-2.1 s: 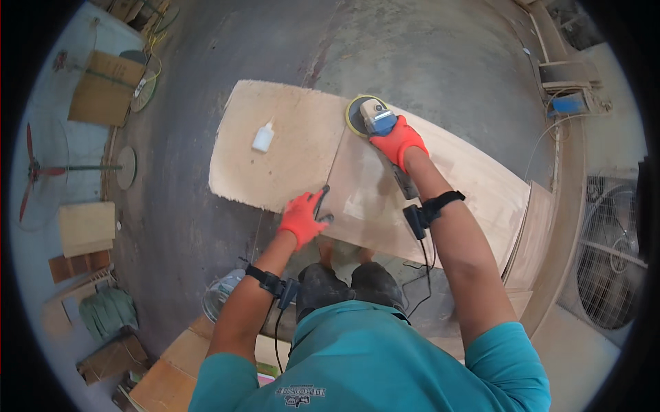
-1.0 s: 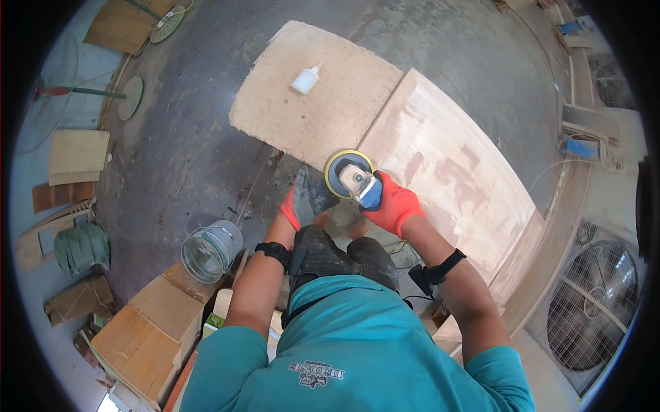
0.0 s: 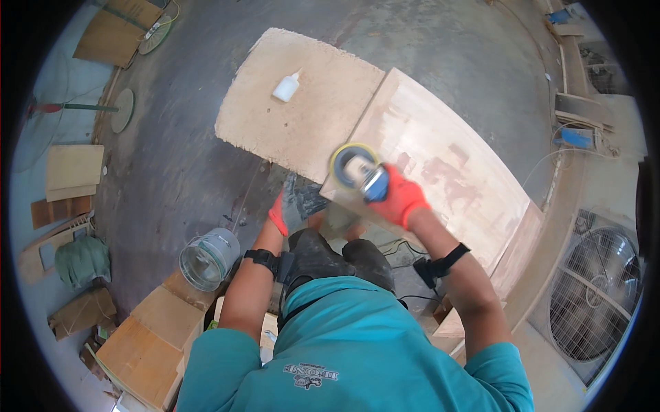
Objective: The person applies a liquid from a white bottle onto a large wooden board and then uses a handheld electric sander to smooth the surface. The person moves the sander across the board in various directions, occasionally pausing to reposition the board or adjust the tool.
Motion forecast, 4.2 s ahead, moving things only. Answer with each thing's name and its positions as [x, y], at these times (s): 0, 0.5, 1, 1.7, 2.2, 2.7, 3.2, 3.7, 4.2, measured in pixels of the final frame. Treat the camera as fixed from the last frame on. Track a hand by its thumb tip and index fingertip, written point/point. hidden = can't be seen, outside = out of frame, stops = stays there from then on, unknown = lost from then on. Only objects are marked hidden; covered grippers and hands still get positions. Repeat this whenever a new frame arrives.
blue and silver electric disc sander: [362, 173] [403, 105] [367, 160] [419, 91] [363, 162] [351, 201] [401, 228] [456, 269] [465, 260]
left hand: [290, 175]/[321, 183] [322, 196]/[323, 194] [315, 190]/[324, 189] [319, 191]/[324, 190] [302, 176]/[326, 184] [302, 170]/[324, 185] [311, 163]/[317, 176] [309, 158]/[307, 175] [311, 159]/[311, 177]
right hand: [371, 198]/[386, 164] [405, 129]/[425, 109] [374, 184]/[388, 154] [414, 113]/[435, 101] [369, 189]/[385, 159] [356, 229]/[378, 196] [391, 255]/[417, 235] [445, 285]/[465, 276] [454, 272]/[468, 273]

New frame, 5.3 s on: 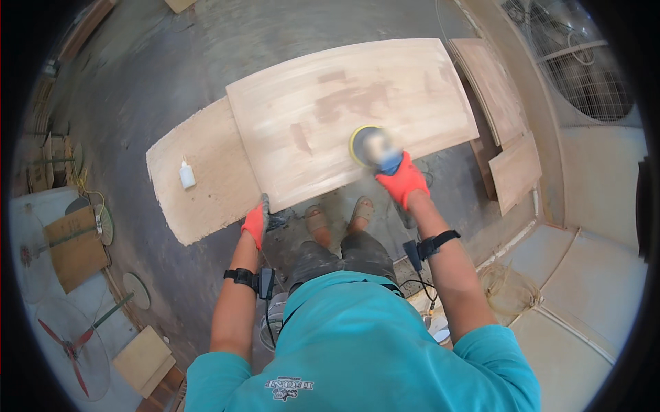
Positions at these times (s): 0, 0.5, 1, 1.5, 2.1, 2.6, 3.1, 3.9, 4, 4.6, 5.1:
blue and silver electric disc sander: [377, 150] [346, 148] [369, 135] [403, 148] [328, 182] [436, 151] [447, 132] [477, 134] [479, 135] [464, 137] [469, 102]
left hand: [261, 195]/[272, 200] [262, 192]/[276, 206] [260, 192]/[272, 203] [262, 191]/[275, 204] [257, 194]/[265, 200] [253, 195]/[270, 210] [246, 201]/[258, 218] [281, 195]/[246, 168] [281, 194]/[246, 168] unknown
right hand: [379, 177]/[401, 154] [349, 173]/[372, 152] [367, 160]/[389, 145] [397, 171]/[420, 156] [337, 209]/[355, 174] [432, 170]/[450, 158] [446, 153]/[459, 140] [474, 148]/[485, 147] [475, 148]/[485, 147] [460, 155]/[470, 151] [467, 116]/[478, 114]

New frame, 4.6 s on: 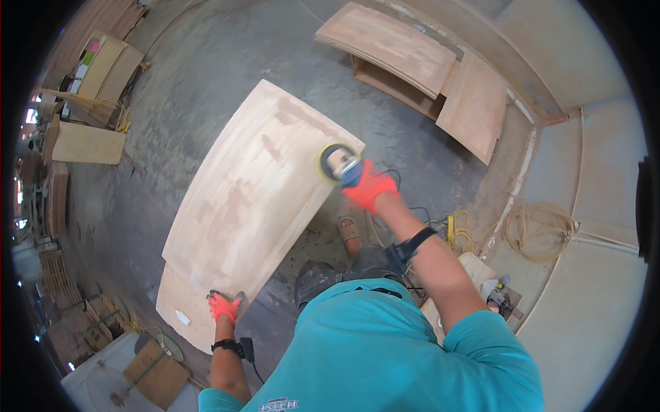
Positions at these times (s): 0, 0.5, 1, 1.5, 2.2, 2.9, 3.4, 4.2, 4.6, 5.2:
blue and silver electric disc sander: [343, 165] [329, 118] [287, 89] [302, 100] [351, 130] [271, 88] [334, 131] [274, 134] [261, 128] [183, 250]
right hand: [345, 192]/[365, 169] [332, 139]/[352, 117] [292, 104]/[307, 80] [311, 116]/[323, 89] [362, 153]/[372, 123] [278, 100]/[290, 77] [343, 153]/[353, 121] [283, 149]/[297, 121] [264, 145]/[282, 119] [193, 263]/[195, 236]

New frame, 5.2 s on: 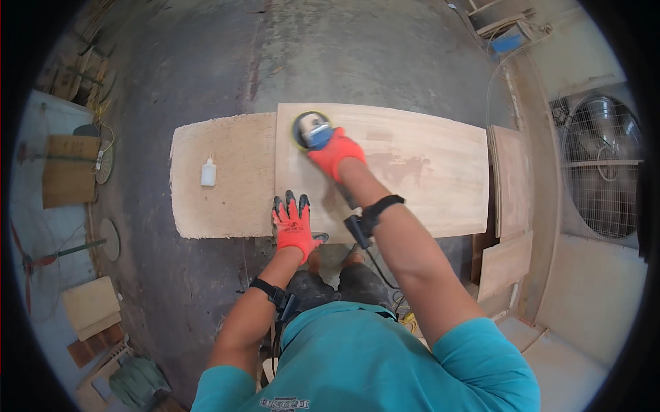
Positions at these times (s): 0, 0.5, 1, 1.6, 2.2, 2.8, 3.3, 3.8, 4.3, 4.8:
blue and silver electric disc sander: [315, 132] [378, 135] [457, 144] [428, 140] [301, 150] [441, 158] [467, 165] [364, 153] [336, 160] [451, 170]
left hand: [321, 240]/[302, 202] [312, 237]/[292, 209] [295, 243]/[278, 211] [301, 242]/[283, 211] [305, 235]/[290, 207] [271, 228]/[264, 236] [267, 232]/[260, 236] [283, 235]/[279, 234] [279, 234]/[274, 232] [261, 232]/[256, 233]
right hand: [314, 154]/[339, 138] [373, 156]/[393, 147] [453, 159]/[467, 158] [424, 158]/[442, 153] [303, 174]/[325, 154] [436, 176]/[451, 172] [462, 178]/[476, 178] [358, 176]/[382, 165] [336, 186]/[358, 169] [445, 188]/[461, 185]

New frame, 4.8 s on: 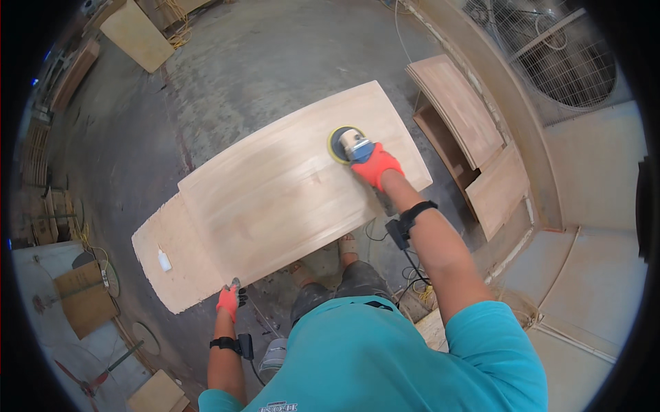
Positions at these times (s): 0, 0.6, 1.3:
blue and silver electric disc sander: [354, 145] [345, 155] [227, 226]
left hand: [234, 282]/[232, 284] [237, 283]/[233, 282] [249, 276]/[239, 275]
right hand: [354, 166]/[375, 151] [344, 177]/[367, 158] [236, 248]/[249, 221]

